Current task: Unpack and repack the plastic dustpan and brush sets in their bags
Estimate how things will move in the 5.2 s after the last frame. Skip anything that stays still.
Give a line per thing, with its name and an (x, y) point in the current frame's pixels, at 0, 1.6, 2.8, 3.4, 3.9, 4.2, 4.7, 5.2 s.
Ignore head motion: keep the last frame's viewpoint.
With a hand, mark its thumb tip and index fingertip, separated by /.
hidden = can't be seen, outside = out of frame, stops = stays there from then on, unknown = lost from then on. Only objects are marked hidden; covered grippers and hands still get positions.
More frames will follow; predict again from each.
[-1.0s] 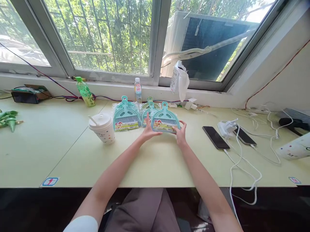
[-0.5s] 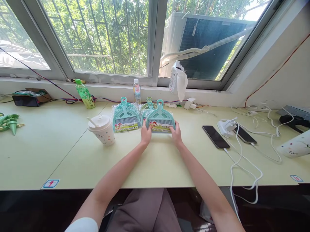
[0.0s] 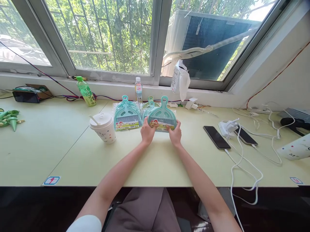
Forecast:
bagged teal dustpan and brush set: (162, 117) (194, 117) stops
teal plastic dustpan: (147, 111) (157, 119) (159, 116) (161, 115) (162, 119) (164, 121) (171, 127) (176, 117)
teal hand brush: (148, 110) (157, 118) (160, 115) (162, 114) (163, 119) (165, 121) (172, 127) (177, 117)
colorful paper label card: hidden (158, 124) (165, 128) (210, 133) stops
clear plastic bag: (147, 111) (158, 120) (159, 116) (159, 114) (158, 118) (156, 120) (149, 127) (133, 114)
left hand: (158, 124)/(148, 116) (158, 129)/(162, 128) (151, 121)/(150, 118) (154, 121)/(152, 117) (148, 118)/(152, 119) (143, 116)/(148, 116) (140, 117)/(141, 116) (135, 116)/(127, 108)
right hand: (167, 125)/(174, 120) (166, 122)/(168, 123) (171, 126)/(173, 127) (169, 122)/(169, 124) (170, 124)/(172, 123) (175, 124)/(174, 121) (182, 126)/(181, 122) (184, 122)/(185, 120)

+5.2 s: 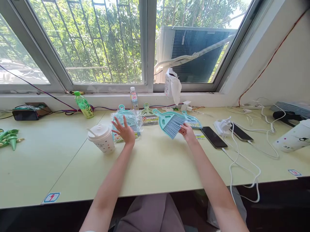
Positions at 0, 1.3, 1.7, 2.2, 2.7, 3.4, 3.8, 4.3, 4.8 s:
teal plastic dustpan: (170, 122) (157, 134) (164, 142) (164, 142) (173, 148) (174, 147) (167, 141) (154, 129) (156, 130)
teal hand brush: (170, 122) (189, 128) (186, 141) (185, 136) (174, 147) (175, 145) (166, 139) (155, 128) (156, 130)
colorful paper label card: (200, 137) (200, 137) (200, 137) (200, 137) (200, 137) (200, 137) (200, 137) (195, 135) (178, 127)
left hand: (132, 124)/(124, 117) (148, 129)/(151, 131) (149, 132)/(149, 138) (148, 134)/(154, 129) (157, 139)/(161, 135) (157, 142)/(162, 143) (159, 132)/(161, 129) (154, 132)/(150, 126) (153, 131)/(150, 126)
right hand: (180, 126)/(181, 123) (185, 120)/(185, 123) (183, 136)/(186, 136) (180, 130)/(182, 130) (168, 140)/(169, 139) (166, 143)/(168, 142) (164, 131)/(166, 132) (181, 132)/(183, 132) (176, 127)/(177, 124)

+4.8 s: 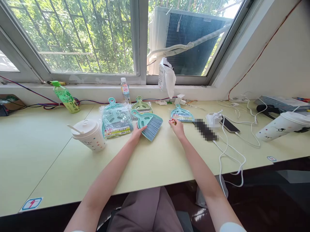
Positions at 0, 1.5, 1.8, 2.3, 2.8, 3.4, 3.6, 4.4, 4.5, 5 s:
teal plastic dustpan: (149, 125) (157, 120) (160, 120) (169, 123) (167, 121) (163, 120) (158, 121) (157, 122) (157, 121) (154, 122)
teal hand brush: (150, 124) (157, 119) (160, 118) (169, 122) (166, 120) (163, 119) (157, 120) (157, 121) (157, 119) (154, 121)
colorful paper label card: (173, 121) (162, 123) (165, 122) (175, 124) (172, 123) (166, 123) (160, 125) (161, 126) (162, 124) (157, 126)
clear plastic bag: (117, 115) (118, 116) (132, 119) (134, 126) (142, 123) (140, 112) (140, 110) (138, 114) (139, 113) (145, 116)
left hand: (147, 126)/(143, 121) (135, 122)/(137, 117) (136, 127)/(142, 128) (130, 124)/(135, 122) (143, 129)/(145, 130) (137, 123)/(139, 123) (141, 123)/(140, 121) (140, 123)/(140, 119) (141, 123)/(143, 120) (151, 130)/(153, 129)
right hand: (170, 121)/(171, 118) (161, 125)/(163, 123) (164, 124)/(166, 121) (176, 125)/(177, 121) (173, 124)/(173, 120) (167, 124)/(169, 121) (161, 126)/(163, 123) (160, 126)/(163, 123) (160, 125)/(163, 123) (158, 127)/(160, 124)

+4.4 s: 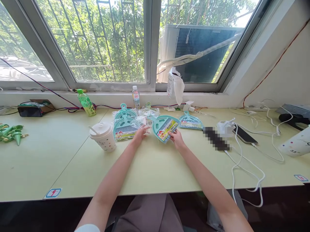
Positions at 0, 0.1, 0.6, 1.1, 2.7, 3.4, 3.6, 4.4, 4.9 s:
teal plastic dustpan: (165, 128) (165, 126) (162, 128) (162, 126) (164, 128) (155, 127) (156, 127) (160, 130) (164, 125)
teal hand brush: (165, 126) (165, 125) (162, 126) (162, 125) (164, 126) (155, 125) (155, 126) (160, 129) (164, 124)
colorful paper label card: (168, 131) (169, 129) (166, 132) (166, 130) (166, 131) (156, 131) (156, 132) (160, 134) (164, 129)
clear plastic bag: (147, 119) (148, 118) (154, 121) (157, 122) (164, 127) (155, 127) (156, 127) (160, 130) (164, 125)
left hand: (148, 128)/(149, 124) (149, 128)/(151, 125) (158, 134)/(161, 134) (160, 135)/(163, 132) (161, 134)/(161, 133) (149, 132)/(151, 129) (151, 133)/(153, 131) (157, 137)/(155, 132) (156, 132)/(155, 128)
right hand: (168, 131)/(170, 129) (168, 131)/(170, 128) (166, 132)/(167, 129) (166, 131)/(168, 128) (166, 132)/(168, 130) (167, 132)/(167, 128) (167, 132)/(168, 133) (170, 131)/(176, 123) (173, 131)/(174, 128)

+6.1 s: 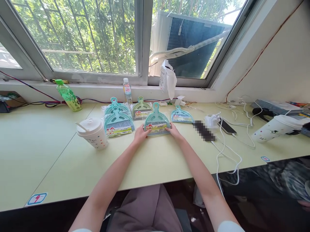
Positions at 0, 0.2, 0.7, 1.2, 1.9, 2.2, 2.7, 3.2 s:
teal plastic dustpan: (156, 122) (158, 123) (189, 120) (185, 117) (180, 114) stops
teal hand brush: (156, 121) (158, 122) (189, 118) (185, 116) (179, 112) stops
colorful paper label card: (156, 127) (158, 129) (189, 123) (184, 120) (179, 116) stops
clear plastic bag: (156, 122) (158, 124) (189, 120) (185, 117) (180, 114) stops
teal plastic dustpan: (119, 123) (119, 123) (119, 123) (119, 123) (119, 123) (120, 122) (156, 128) (152, 127)
teal hand brush: (119, 122) (119, 122) (119, 122) (119, 122) (119, 122) (120, 120) (156, 127) (152, 126)
colorful paper label card: (119, 130) (119, 130) (119, 130) (119, 130) (119, 130) (127, 129) (157, 134) (153, 133)
clear plastic bag: (119, 123) (119, 123) (119, 123) (119, 123) (119, 123) (120, 122) (156, 129) (152, 129)
left hand: (151, 130)/(148, 128) (152, 131)/(149, 129) (153, 133)/(154, 135) (152, 133)/(153, 135) (133, 122)/(134, 119) (126, 123)/(121, 119) (148, 130)/(149, 125) (143, 123)/(139, 120)
right hand: (164, 128)/(166, 125) (164, 131)/(167, 125) (195, 124)/(197, 122) unknown

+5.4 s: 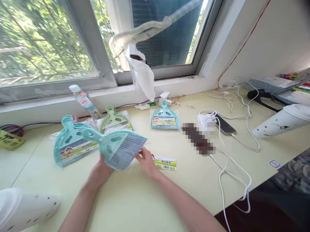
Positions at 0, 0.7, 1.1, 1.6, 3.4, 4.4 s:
teal plastic dustpan: (119, 148) (127, 162) (128, 173) (147, 143) (114, 163) (145, 179)
teal hand brush: (121, 146) (129, 161) (130, 172) (147, 143) (151, 163) (159, 168)
clear plastic bag: (116, 146) (115, 157) (97, 166) (69, 159) (46, 166) (46, 166)
left hand: (104, 152)/(114, 146) (100, 152)/(110, 150) (93, 161)/(101, 153) (93, 154)/(95, 153) (103, 156)/(108, 151) (123, 169)/(125, 157)
right hand: (134, 153)/(133, 149) (139, 161)/(143, 151) (143, 166)/(142, 150) (158, 149)/(163, 138) (147, 144)/(145, 145) (154, 155)/(156, 151)

